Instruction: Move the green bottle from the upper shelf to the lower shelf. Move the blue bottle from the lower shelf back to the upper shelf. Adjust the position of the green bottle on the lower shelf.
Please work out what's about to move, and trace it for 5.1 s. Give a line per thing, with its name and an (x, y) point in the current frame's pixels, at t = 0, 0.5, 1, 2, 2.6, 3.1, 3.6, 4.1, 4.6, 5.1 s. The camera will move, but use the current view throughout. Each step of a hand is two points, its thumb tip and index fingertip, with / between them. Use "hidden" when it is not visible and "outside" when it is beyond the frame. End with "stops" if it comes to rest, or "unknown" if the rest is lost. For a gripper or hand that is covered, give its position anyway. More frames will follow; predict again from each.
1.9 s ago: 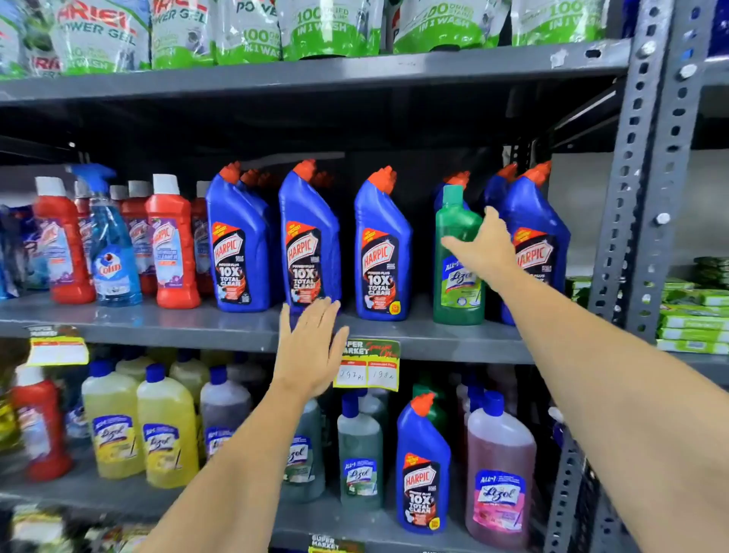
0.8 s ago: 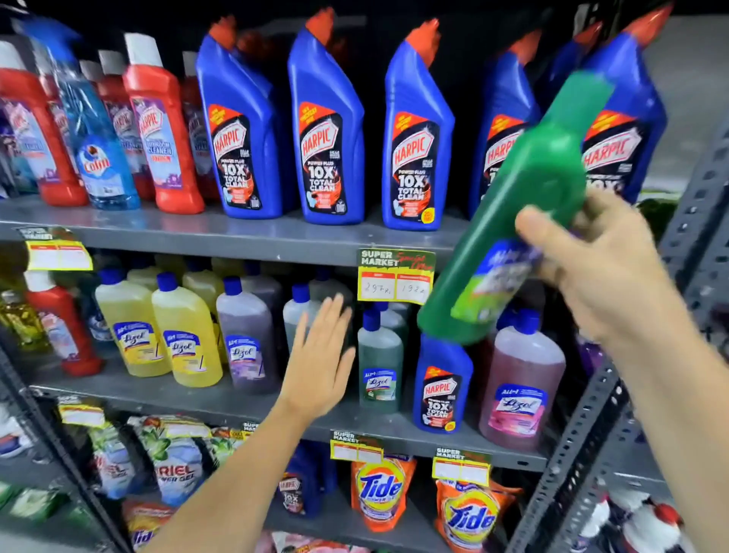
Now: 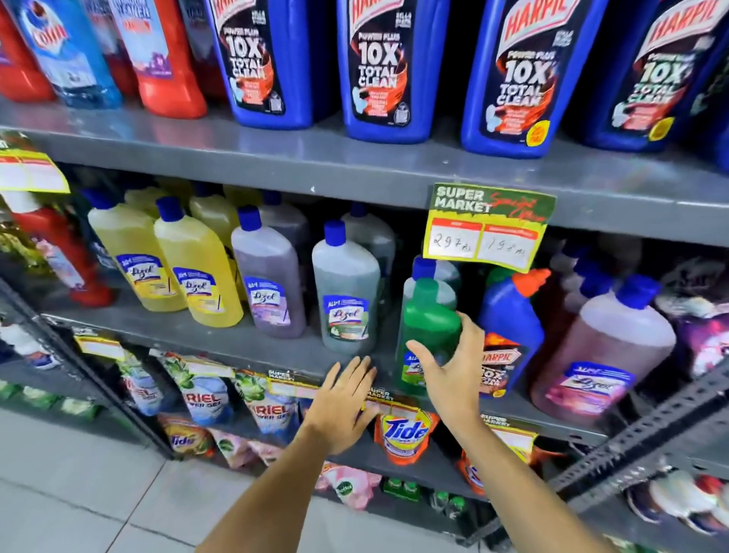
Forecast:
blue Harpic toilet cleaner bottle: (506, 333) (506, 333) (500, 338) outside (698, 12) (668, 19) (664, 20) (676, 41) stops
left hand: (375, 404)/(370, 368) (377, 403)/(371, 366) (374, 404)/(371, 366) (469, 186)/(466, 164) (473, 183)/(468, 166) (471, 182)/(468, 166) (472, 180)/(468, 164) (470, 183)/(470, 123) (391, 400)/(383, 378) (392, 420)/(383, 378)
right hand: (410, 342)/(450, 315) (471, 388)/(503, 368) (470, 380)/(504, 355) outside (604, 126)/outside (593, 119)/outside (596, 115)/outside (616, 237)/(645, 202) (407, 352)/(454, 316) (401, 362)/(462, 337)

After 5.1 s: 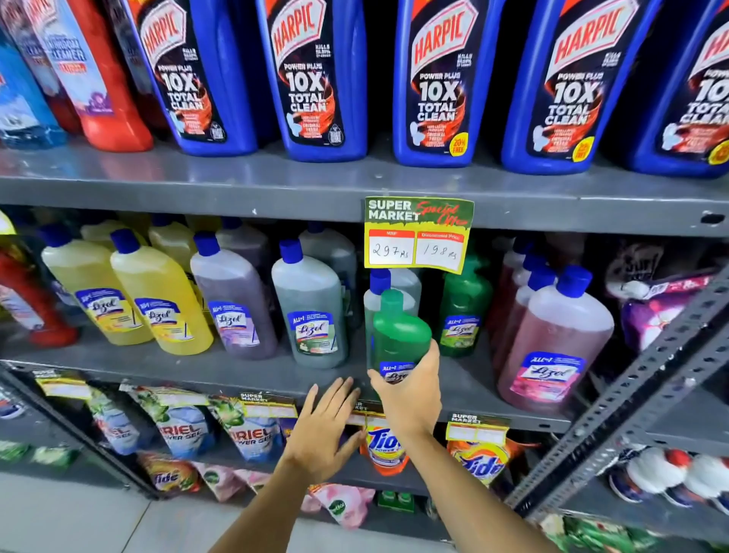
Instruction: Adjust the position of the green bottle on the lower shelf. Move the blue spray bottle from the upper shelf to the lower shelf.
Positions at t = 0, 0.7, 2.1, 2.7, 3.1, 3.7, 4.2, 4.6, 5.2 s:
green Lizol bottle: (399, 344) (465, 345) (462, 341) hidden hidden hidden hidden hidden hidden
blue Colin spray bottle: (16, 91) (16, 91) (16, 91) (16, 91) (16, 91) outside outside outside (29, 304)
left hand: (365, 429)/(356, 387) (366, 429)/(358, 385) (266, 311)/(262, 270) outside outside outside outside outside (46, 384)/(61, 352)
right hand: (368, 370)/(425, 339) (423, 378)/(489, 350) (331, 291)/(355, 224) outside outside outside/(9, 31) outside outside (21, 333)/(54, 301)

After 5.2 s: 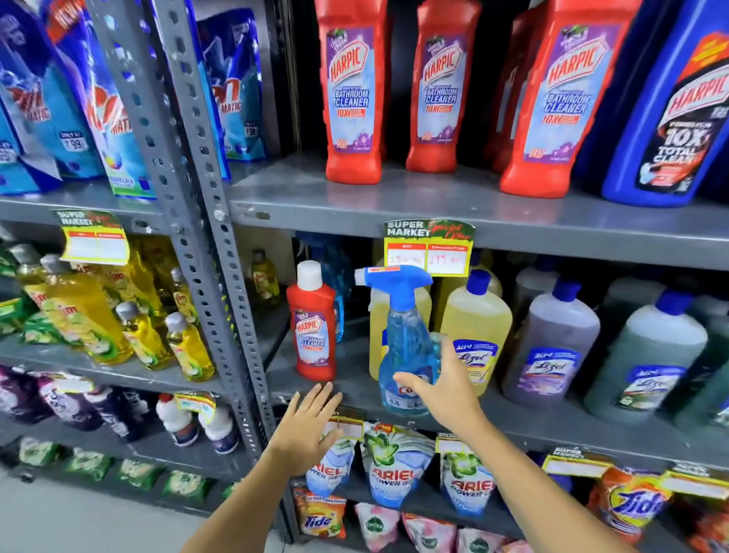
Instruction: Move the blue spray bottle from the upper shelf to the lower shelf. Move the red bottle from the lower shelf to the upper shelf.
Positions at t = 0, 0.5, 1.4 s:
right hand: (394, 375)/(416, 342) (389, 373)/(414, 340) (334, 334)/(346, 306)

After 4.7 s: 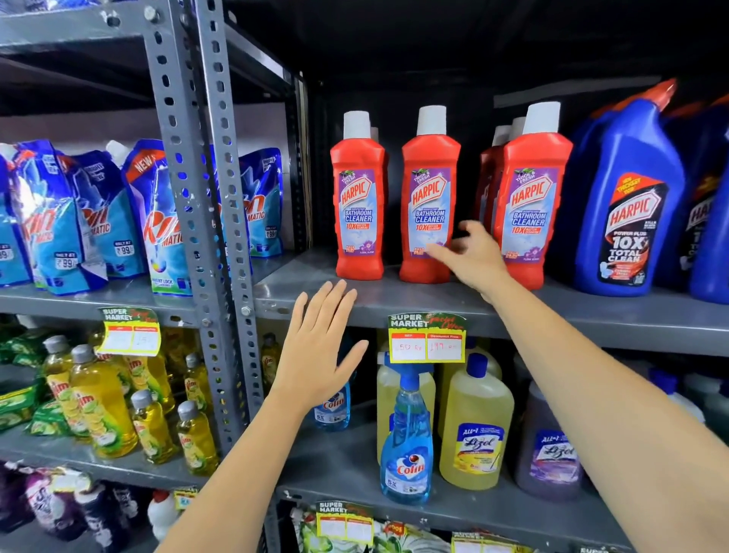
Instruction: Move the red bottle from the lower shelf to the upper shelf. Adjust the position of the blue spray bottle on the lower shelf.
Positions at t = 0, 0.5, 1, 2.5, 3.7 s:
blue Colin spray bottle: (408, 436) (408, 436) (407, 431) (324, 401) (312, 402)
left hand: (363, 337)/(350, 291) (355, 490)/(348, 444) (356, 540)/(349, 487) outside/(347, 492) outside/(347, 491)
right hand: (427, 247)/(454, 227) (444, 401)/(444, 400) (408, 458)/(424, 430) (319, 419)/(336, 389) (307, 421)/(329, 378)

